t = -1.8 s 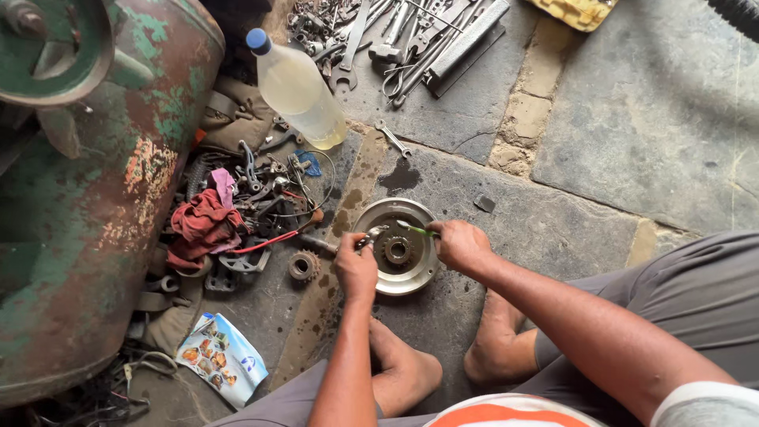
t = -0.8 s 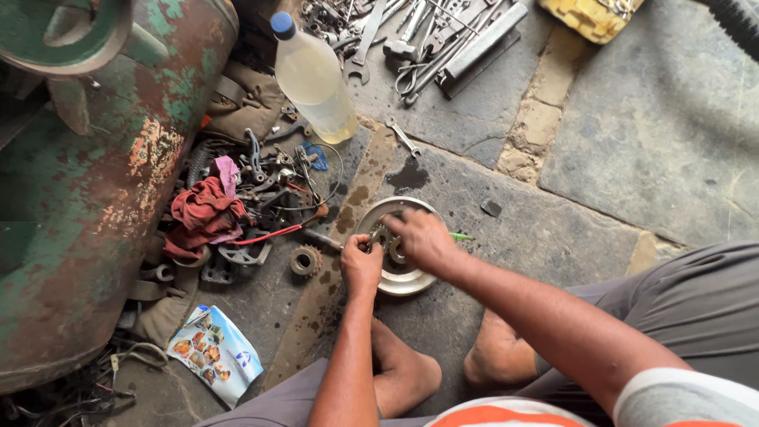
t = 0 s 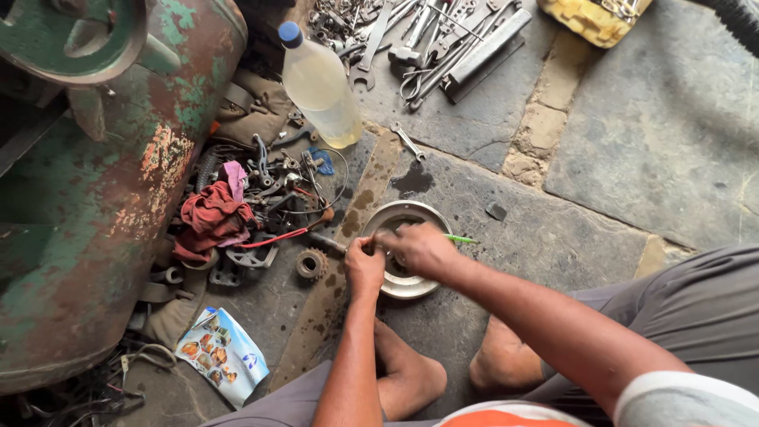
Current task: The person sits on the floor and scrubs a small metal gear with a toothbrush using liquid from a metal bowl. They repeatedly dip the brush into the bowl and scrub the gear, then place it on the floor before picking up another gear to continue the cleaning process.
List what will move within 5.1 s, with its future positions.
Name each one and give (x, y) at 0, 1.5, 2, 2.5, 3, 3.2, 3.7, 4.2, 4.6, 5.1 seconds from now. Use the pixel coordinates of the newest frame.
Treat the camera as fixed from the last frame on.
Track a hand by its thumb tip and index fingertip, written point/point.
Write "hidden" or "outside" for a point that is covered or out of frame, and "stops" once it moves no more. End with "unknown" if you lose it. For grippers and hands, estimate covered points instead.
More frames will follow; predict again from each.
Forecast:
green toothbrush: (442, 236) (430, 234) (430, 233) (417, 252) (418, 250) (417, 249) (423, 251) (414, 253) (413, 253) (413, 240)
right hand: (400, 247)/(379, 230) (439, 236)/(441, 235) (444, 234)/(443, 234) (425, 259)/(421, 249) (429, 258)/(426, 248) (432, 261)/(428, 254) (432, 261)/(426, 251) (430, 262)/(426, 256) (429, 259)/(423, 251) (422, 252)/(420, 245)

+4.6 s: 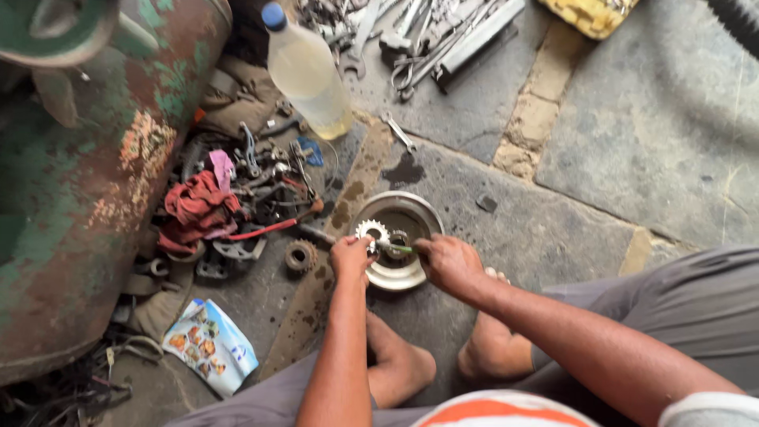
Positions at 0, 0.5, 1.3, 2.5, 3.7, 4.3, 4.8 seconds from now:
green toothbrush: (408, 249) (408, 236) (405, 237) (414, 233) (422, 232) (419, 227) hidden
left hand: (371, 240)/(365, 239) (377, 238)/(372, 236) (379, 238)/(372, 236) (381, 242)/(375, 239) (373, 238)/(372, 239) (371, 239)/(363, 234) (388, 241)/(379, 235)
right hand: (424, 255)/(418, 247) (417, 248)/(414, 241) (415, 248)/(416, 242) (422, 245)/(419, 233) (430, 242)/(426, 229) (441, 242)/(435, 233) (418, 248)/(411, 223)

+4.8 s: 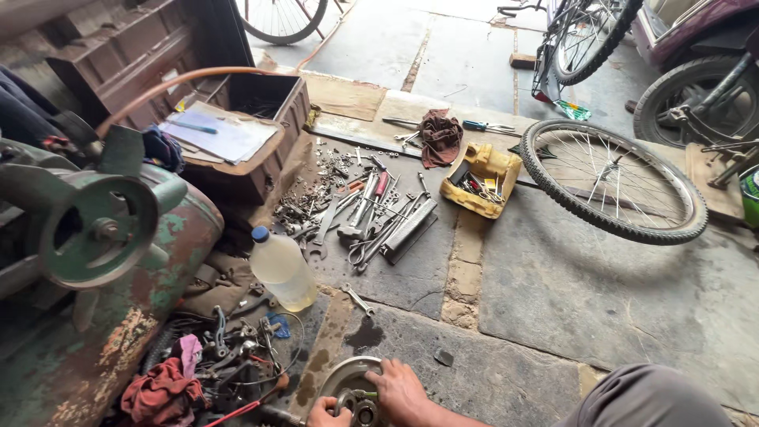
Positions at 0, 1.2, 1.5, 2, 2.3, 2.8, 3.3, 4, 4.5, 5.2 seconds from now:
shiny silver gear: (342, 403) (344, 398) (334, 397) (337, 393) (334, 399) (331, 393) stops
left hand: (348, 406)/(338, 402) (345, 400)/(337, 396) (342, 399)/(332, 394) (341, 402)/(333, 397) (339, 403)/(333, 397) (335, 391)/(319, 386) stops
right hand: (376, 405)/(366, 380) (371, 397)/(354, 381) (367, 398)/(349, 380) (362, 404)/(353, 368) (361, 405)/(342, 380) (367, 387)/(348, 368) (358, 401)/(338, 374) (369, 385)/(355, 364) (365, 377)/(348, 364) (358, 401)/(342, 362)

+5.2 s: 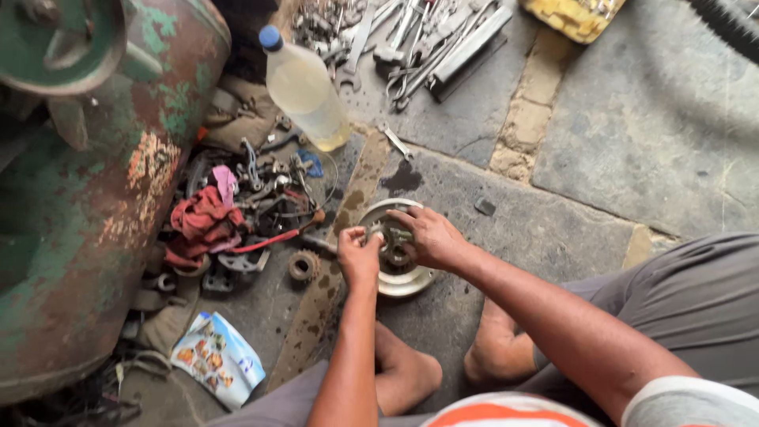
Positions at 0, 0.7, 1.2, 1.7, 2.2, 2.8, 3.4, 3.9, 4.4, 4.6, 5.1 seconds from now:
shiny silver gear: (374, 235) (374, 236) (381, 236) (382, 239) (385, 235) (383, 236) (385, 238) (388, 236) (419, 221) (422, 210) (428, 224)
left hand: (380, 236)/(366, 231) (382, 236)/(370, 231) (384, 236)/(368, 231) (390, 238)/(375, 233) (377, 231)/(381, 224) (392, 239)/(391, 236) (395, 238)/(391, 238) (393, 238)/(394, 240) (364, 245)/(360, 250) (354, 259)/(343, 252) (353, 267)/(350, 255)
right hand: (402, 251)/(388, 213) (388, 261)/(392, 227) (395, 258)/(407, 237) (391, 257)/(398, 226) (403, 248)/(398, 237) (399, 263)/(388, 223) (400, 267)/(392, 219) (399, 263)/(391, 219) (411, 229)/(415, 219) (432, 222)/(431, 215) (451, 231)/(429, 224)

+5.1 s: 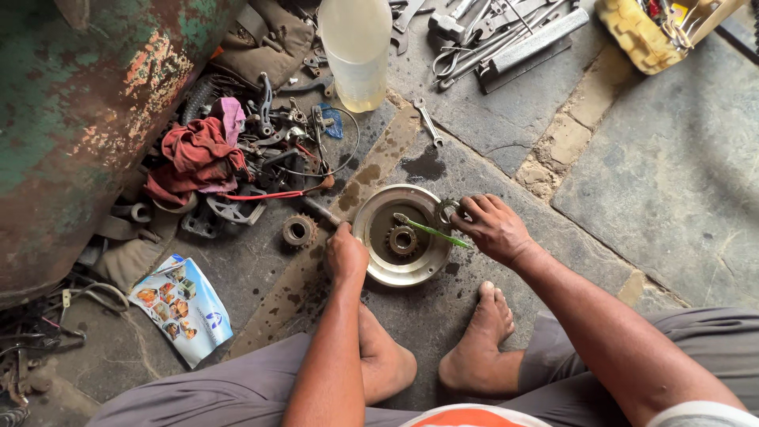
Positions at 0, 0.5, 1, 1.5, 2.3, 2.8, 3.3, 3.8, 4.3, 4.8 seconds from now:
shiny silver gear: (449, 213) (456, 208) (457, 220) (461, 224) (457, 225) (455, 227) (463, 237) (475, 215) (489, 248) (474, 269)
left hand: (350, 237)/(349, 222) (352, 237)/(350, 225) (352, 234)/(351, 223) (355, 232)/(354, 221) (354, 233)/(353, 223) (355, 230)/(355, 223) (354, 229)/(352, 219) (356, 224)/(349, 218) (406, 213)/(398, 211) (438, 256)/(436, 231)
right hand: (470, 226)/(451, 214) (477, 230)/(460, 219) (476, 231)/(459, 219) (480, 229)/(462, 218) (481, 242)/(464, 231) (478, 245)/(464, 236) (477, 243)/(461, 231) (486, 208)/(474, 215) (496, 228)/(484, 236) (472, 262)/(476, 253)

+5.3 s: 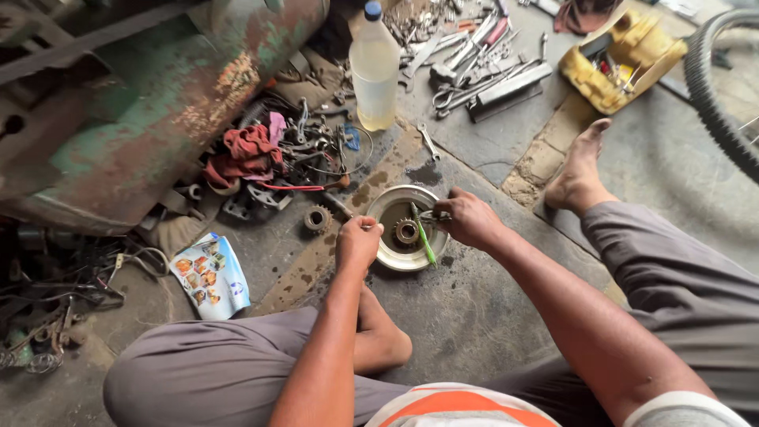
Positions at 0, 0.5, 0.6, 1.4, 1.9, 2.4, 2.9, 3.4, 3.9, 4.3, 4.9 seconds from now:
shiny silver gear: (434, 216) (427, 216) (426, 209) (438, 170) (501, 79) (488, 89) stops
green toothbrush: (423, 234) (423, 234) (423, 234) (423, 234) (423, 234) (423, 234) (394, 199) (409, 171) (409, 171) (409, 171) hidden
dark greasy gear: (407, 231) (407, 231) (407, 231) (407, 231) (407, 231) (407, 231) (382, 225) (379, 226) (367, 223) (372, 222) (385, 222)
small dark square piece: (465, 197) (465, 197) (465, 197) (465, 197) (465, 197) (465, 197) (465, 197) (472, 194) (452, 196) (435, 199) (413, 201)
left hand: (381, 226)/(372, 219) (349, 217)/(341, 214) (347, 216)/(341, 214) (357, 216)/(349, 215) (357, 205)/(348, 207) (369, 208)/(360, 203) (372, 213)/(367, 207) (376, 220)/(374, 212) (369, 219)/(366, 207) (369, 220)/(372, 204) (376, 217)/(372, 207)
right hand: (434, 224)/(431, 213) (443, 240)/(431, 229) (444, 242)/(433, 229) (449, 204)/(443, 194) (507, 102)/(503, 99) (402, 224)/(414, 218) (409, 220)/(409, 221) (466, 199)/(478, 192) (401, 221)/(399, 215) (401, 217)/(402, 218) (404, 207)/(406, 200)

